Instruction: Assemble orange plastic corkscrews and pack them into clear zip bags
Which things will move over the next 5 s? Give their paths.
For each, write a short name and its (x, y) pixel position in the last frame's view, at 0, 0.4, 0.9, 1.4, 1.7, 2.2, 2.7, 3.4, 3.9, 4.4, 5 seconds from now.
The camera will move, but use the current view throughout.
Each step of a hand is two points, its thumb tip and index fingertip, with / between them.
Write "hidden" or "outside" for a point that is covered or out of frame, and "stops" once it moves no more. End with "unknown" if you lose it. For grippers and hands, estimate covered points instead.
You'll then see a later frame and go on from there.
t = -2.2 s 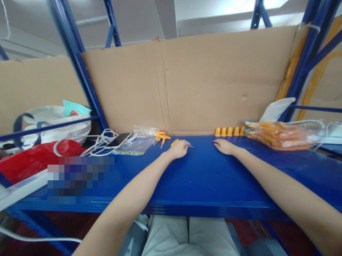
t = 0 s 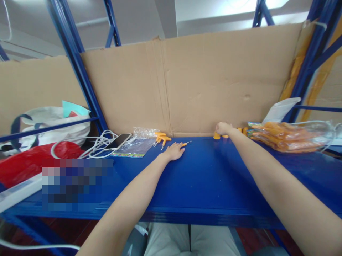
orange corkscrew sleeve: (217, 134) (215, 138) (214, 131) (219, 140) (214, 144) (209, 143) (206, 145) (202, 146) (204, 145) stops
right hand: (218, 132)/(216, 133) (214, 135)/(214, 134) (216, 136)/(213, 133) (222, 142)/(219, 140) (215, 145)/(212, 139) (211, 146)/(208, 140) (208, 148)/(204, 141) (204, 142)/(207, 148) (206, 134)/(210, 151) (207, 144)/(207, 148) (205, 144)/(205, 146)

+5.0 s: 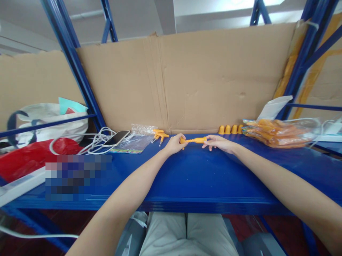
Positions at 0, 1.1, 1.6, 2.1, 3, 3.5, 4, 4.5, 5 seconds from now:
orange T-handle corkscrew: (186, 142) (186, 141) (186, 141) (185, 141) (202, 135) stops
orange corkscrew sleeve: (201, 140) (201, 140) (201, 140) (199, 140) (211, 139) (207, 138) stops
orange T-handle corkscrew: (163, 137) (163, 137) (163, 137) (163, 137) (164, 136) (177, 140) (179, 141) stops
left hand: (186, 144)/(185, 140) (186, 143)/(186, 139) (187, 143)/(186, 139) (185, 142)/(184, 139) (172, 143)/(170, 143) (184, 145)/(186, 145) unknown
right hand: (201, 140)/(201, 143) (202, 136)/(205, 144) (201, 135)/(204, 145) (201, 138)/(200, 137) (209, 136)/(213, 140) (203, 136)/(209, 138) (218, 132)/(217, 129) (221, 129)/(220, 125) (220, 133)/(218, 131)

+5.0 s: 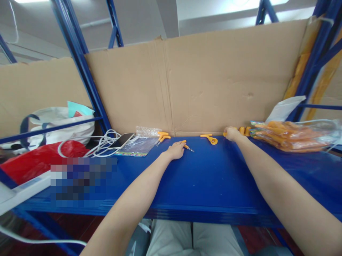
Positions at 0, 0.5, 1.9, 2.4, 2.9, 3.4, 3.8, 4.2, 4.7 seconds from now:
orange corkscrew sleeve: (226, 133) (226, 138) (223, 141) (211, 143) (211, 144) (207, 144) stops
right hand: (226, 135)/(224, 133) (224, 141)/(225, 141) (223, 144)/(223, 140) (209, 147)/(209, 143) (210, 148)/(210, 144) (205, 147)/(203, 144) (207, 147)/(203, 139) (205, 142)/(207, 147) (204, 144)/(205, 144)

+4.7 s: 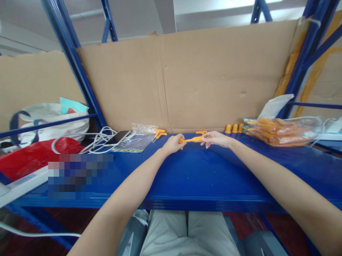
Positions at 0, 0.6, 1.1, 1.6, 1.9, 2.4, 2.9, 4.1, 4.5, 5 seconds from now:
orange T-handle corkscrew: (185, 141) (186, 140) (188, 141) (188, 139) (188, 138) (189, 139) (188, 139) (185, 138) (188, 131) (198, 131)
orange corkscrew sleeve: (199, 139) (199, 139) (200, 138) (201, 138) (202, 138) (203, 137) (201, 136) (198, 138) (202, 128) (202, 133)
left hand: (185, 143)/(184, 140) (185, 142)/(185, 139) (190, 143)/(188, 141) (188, 141)/(188, 139) (188, 140)/(190, 138) (191, 141)/(190, 139) (189, 141)/(189, 139) (188, 139)/(185, 138) (181, 135)/(179, 127) (167, 142)/(164, 142)
right hand: (199, 140)/(200, 141) (199, 137)/(199, 140) (201, 130)/(202, 137) (204, 130)/(202, 138) (203, 133)/(203, 139) (204, 128)/(205, 137) (204, 129)/(203, 138) (196, 131)/(197, 139) (200, 129)/(202, 127) (202, 134)/(200, 134)

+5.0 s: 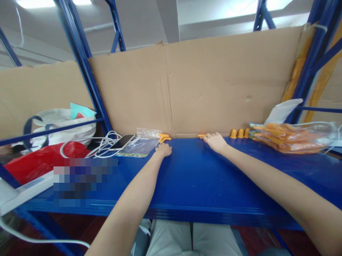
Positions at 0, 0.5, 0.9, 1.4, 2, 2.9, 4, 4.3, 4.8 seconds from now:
orange corkscrew sleeve: (234, 134) (234, 134) (233, 133) (232, 132) (231, 133) (229, 135) (228, 135) (221, 130) (215, 139)
orange T-handle corkscrew: hidden hidden hidden hidden hidden (167, 139) (169, 143) (170, 141) (181, 138)
left hand: (171, 147)/(168, 147) (168, 146)/(167, 144) (164, 146)/(164, 143) (162, 145)/(164, 143) (163, 137)/(165, 137) (178, 141)/(178, 142) (169, 145)/(170, 142) (168, 143)/(168, 142) (176, 140)/(179, 139)
right hand: (207, 139)/(204, 138) (207, 142)/(204, 141) (218, 129)/(216, 130) (232, 136)/(229, 127) (231, 134)/(231, 130) (225, 138)/(227, 139) (225, 138)/(226, 138) (219, 134)/(220, 132) (215, 143)/(214, 139)

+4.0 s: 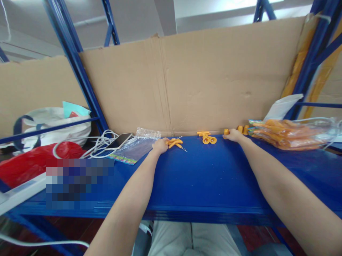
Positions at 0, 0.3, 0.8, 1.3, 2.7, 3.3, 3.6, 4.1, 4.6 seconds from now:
orange corkscrew sleeve: (227, 132) (220, 128) (214, 137) (216, 140) (207, 142) stops
orange T-handle corkscrew: (167, 142) (169, 139) (180, 137) (186, 138) (190, 141) stops
left hand: (167, 143)/(169, 141) (166, 141)/(166, 140) (174, 139)/(177, 137) (183, 141)/(185, 139) (189, 142)/(190, 139) stops
right hand: (223, 136)/(225, 136) (218, 131)/(219, 130) (213, 140)/(213, 137) (216, 144)/(212, 141) (206, 144)/(201, 140) (207, 145)/(207, 137) (208, 137)/(210, 145) (208, 137)/(204, 141) (209, 131)/(213, 146)

